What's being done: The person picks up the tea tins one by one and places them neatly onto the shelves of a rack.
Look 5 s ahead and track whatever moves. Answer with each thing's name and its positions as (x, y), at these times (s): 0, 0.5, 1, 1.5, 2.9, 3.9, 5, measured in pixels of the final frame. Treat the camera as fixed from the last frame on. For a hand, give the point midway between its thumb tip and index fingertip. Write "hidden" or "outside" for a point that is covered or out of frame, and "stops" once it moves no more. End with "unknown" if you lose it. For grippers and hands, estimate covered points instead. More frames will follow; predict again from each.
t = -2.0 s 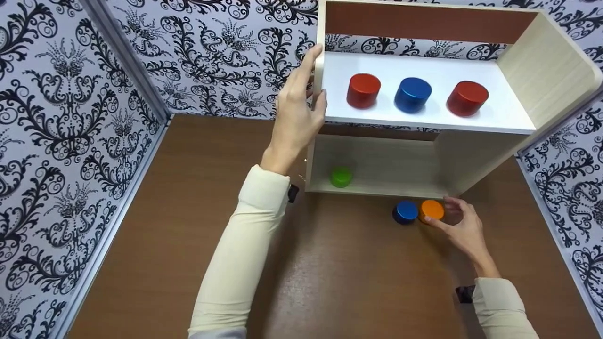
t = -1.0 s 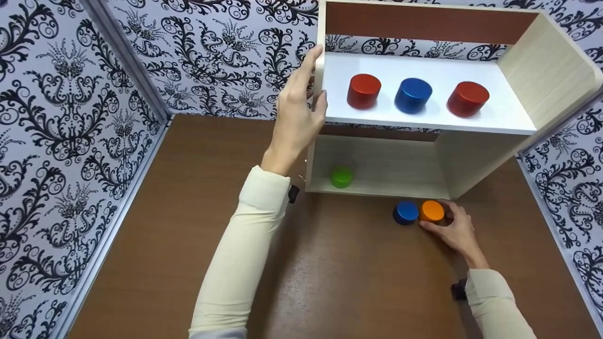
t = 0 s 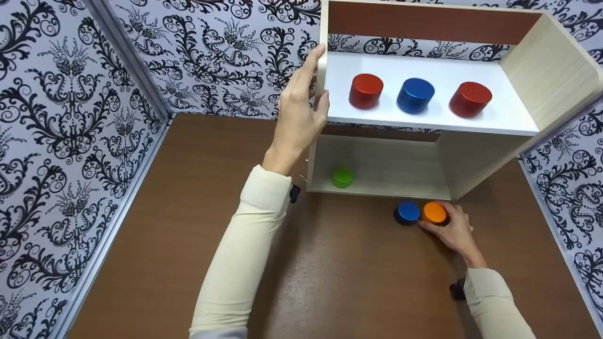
orange tea tin: (433, 213) (439, 217) (443, 213) (433, 202) (389, 173) (385, 176) (380, 176)
right hand: (429, 215) (437, 219) (440, 214) (429, 205) (386, 174) (384, 179) (380, 180)

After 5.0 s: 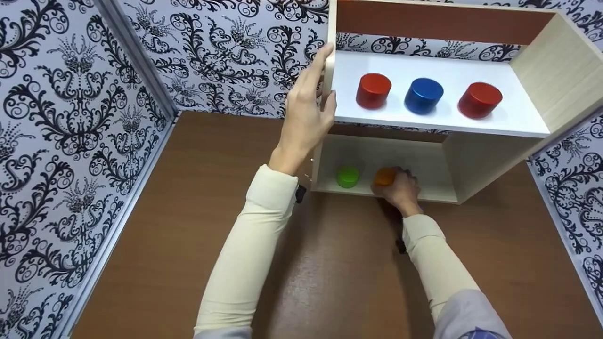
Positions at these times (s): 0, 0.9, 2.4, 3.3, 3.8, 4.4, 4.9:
right hand: (385, 181) (388, 180) (422, 208) (416, 218) (414, 218) (409, 216) (410, 218)

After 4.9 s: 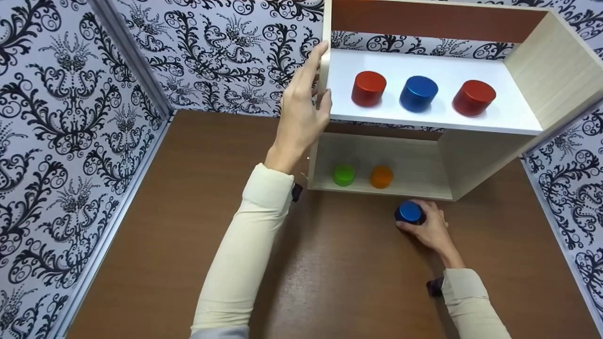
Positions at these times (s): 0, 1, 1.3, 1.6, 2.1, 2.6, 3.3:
blue tea tin: (409, 213) (423, 192) (427, 181) (428, 177) (426, 178) stops
right hand: (405, 215) (421, 194) (425, 184) (426, 180) (424, 181) stops

